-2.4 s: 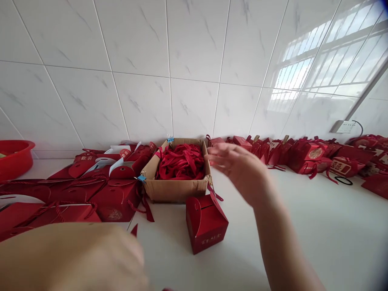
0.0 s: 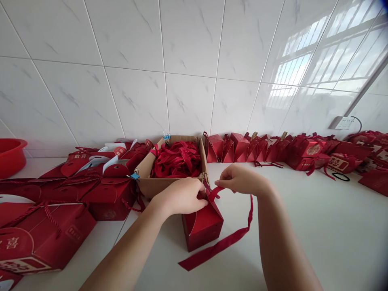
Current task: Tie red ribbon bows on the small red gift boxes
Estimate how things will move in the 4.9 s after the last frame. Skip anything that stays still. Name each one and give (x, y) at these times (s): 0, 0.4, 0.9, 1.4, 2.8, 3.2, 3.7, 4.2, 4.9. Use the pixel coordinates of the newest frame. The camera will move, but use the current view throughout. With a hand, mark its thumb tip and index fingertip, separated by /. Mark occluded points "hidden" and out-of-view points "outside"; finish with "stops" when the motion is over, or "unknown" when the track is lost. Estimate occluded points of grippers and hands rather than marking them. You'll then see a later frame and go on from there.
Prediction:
small red gift box: (203, 221) (203, 222) (202, 222) (201, 219) (204, 222) (204, 223) (204, 223) (205, 221) (187, 227)
red satin ribbon: (250, 217) (249, 215) (248, 214) (236, 219) (228, 224) (227, 225) (228, 223) (227, 223) (155, 189)
left hand: (207, 201)/(204, 208) (210, 199)/(205, 205) (210, 201)/(205, 206) (204, 170)/(204, 179) (188, 207)/(181, 218) (190, 208)/(180, 219) (192, 195)/(185, 202) (174, 158)/(179, 164) (101, 135)/(106, 136)
right hand: (217, 184)/(230, 191) (219, 187)/(227, 193) (220, 190)/(226, 194) (208, 175)/(201, 182) (208, 194)/(220, 195) (204, 194)/(217, 195) (205, 195)/(216, 194) (225, 189)/(221, 191) (202, 212)/(196, 205)

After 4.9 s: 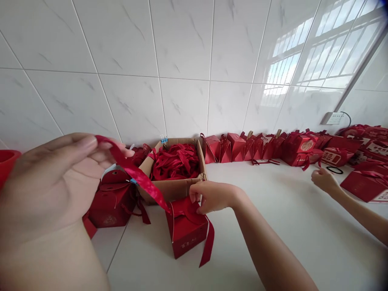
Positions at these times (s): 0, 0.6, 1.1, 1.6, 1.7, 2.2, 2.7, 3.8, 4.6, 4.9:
small red gift box: (187, 228) (176, 230) (181, 229) (179, 230) (179, 230) (180, 232) (189, 230) stops
red satin ribbon: (155, 192) (162, 206) (168, 202) (170, 198) (170, 198) (173, 198) (178, 201) (181, 199) stops
left hand: (100, 143)/(105, 143) (125, 147)/(128, 133) unknown
right hand: (202, 212)/(196, 206) (213, 187)/(216, 187) (216, 171)/(211, 165) (214, 153)/(214, 164) (212, 153)/(212, 162) (212, 151)/(211, 154) (219, 148)/(220, 152) (222, 148)/(222, 151) (226, 145)/(227, 142) (228, 144)/(230, 141)

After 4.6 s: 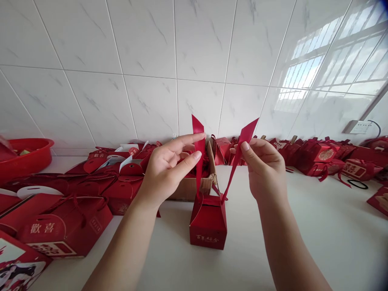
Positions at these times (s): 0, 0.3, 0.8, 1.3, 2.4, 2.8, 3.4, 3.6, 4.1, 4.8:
red satin ribbon: (199, 192) (200, 193) (200, 194) (200, 193) (200, 195) (201, 195) (212, 166) (217, 164) (216, 167) (209, 172)
left hand: (201, 153)/(206, 136) (199, 152)/(203, 134) (196, 151)/(199, 131) (197, 151)/(200, 131) (204, 155)/(206, 135) (206, 157)/(209, 135) (213, 162)/(219, 142) (216, 163)/(211, 135) (216, 160)/(211, 157) (219, 163)/(213, 158)
right hand: (244, 145)/(245, 142) (246, 144)/(248, 142) (247, 144)/(249, 142) (247, 144)/(248, 142) (248, 144)/(248, 143) (247, 144)/(248, 143) (235, 149)/(233, 148) (224, 157)/(220, 156) (219, 161)/(215, 171) (216, 158)/(214, 164)

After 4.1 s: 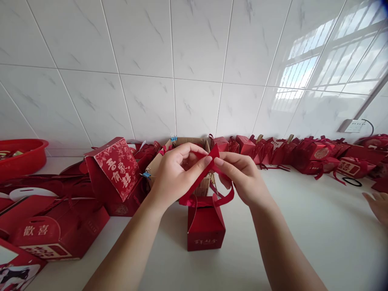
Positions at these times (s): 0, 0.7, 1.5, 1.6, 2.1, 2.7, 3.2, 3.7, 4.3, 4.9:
red satin ribbon: (212, 166) (206, 171) (203, 165) (204, 165) (209, 171) (206, 173) (207, 175) (207, 176) (209, 190) (206, 200)
left hand: (212, 159)/(207, 156) (214, 162)/(209, 157) (208, 155)/(198, 160) (208, 156)/(198, 162) (209, 172)/(199, 174) (210, 174)/(199, 178) (207, 167)/(196, 173) (193, 155)/(186, 160) (181, 149)/(176, 153) (194, 196)/(186, 197)
right hand: (214, 160)/(211, 170) (212, 157)/(211, 164) (211, 208)/(202, 189) (208, 202)/(204, 178) (214, 182)/(219, 196) (214, 182)/(210, 179) (217, 183)/(228, 198) (238, 197)/(239, 209) (240, 210)/(243, 222) (234, 189)/(242, 202)

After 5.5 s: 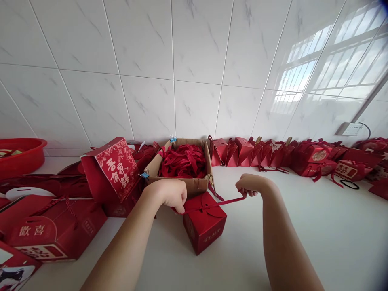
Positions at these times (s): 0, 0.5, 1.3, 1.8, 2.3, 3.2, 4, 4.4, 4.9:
small red gift box: (204, 224) (204, 222) (202, 221) (203, 224) (204, 222) (205, 220) (207, 219) (209, 216) (214, 216)
red satin ribbon: (206, 207) (205, 205) (199, 202) (210, 190) (213, 193) (218, 203) (220, 192) (222, 193) (218, 196)
left hand: (182, 211)/(179, 212) (186, 200)/(178, 201) (181, 139)/(191, 133) (213, 201)/(206, 196) (215, 218)/(210, 199) (209, 215)/(211, 195) (214, 209)/(208, 205) (215, 209)/(212, 204) (218, 209)/(212, 198)
right hand: (239, 191)/(244, 195) (243, 179)/(250, 188) (229, 157)/(223, 144) (227, 152)/(223, 144) (233, 151)/(231, 144) (239, 199)/(232, 199) (235, 157)/(230, 153) (238, 166)/(233, 164) (240, 174)/(239, 170)

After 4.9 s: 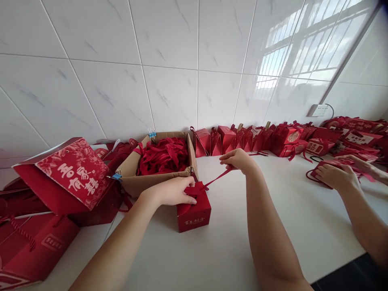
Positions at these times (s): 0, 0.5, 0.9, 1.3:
red satin ribbon: (200, 188) (190, 192) stops
left hand: (198, 202)/(193, 192) (174, 181)/(167, 173) (175, 189)/(159, 193) (167, 199)/(158, 205)
right hand: (220, 164)/(219, 160) (222, 145)/(222, 143) (217, 159)/(216, 151) (221, 173)/(220, 168)

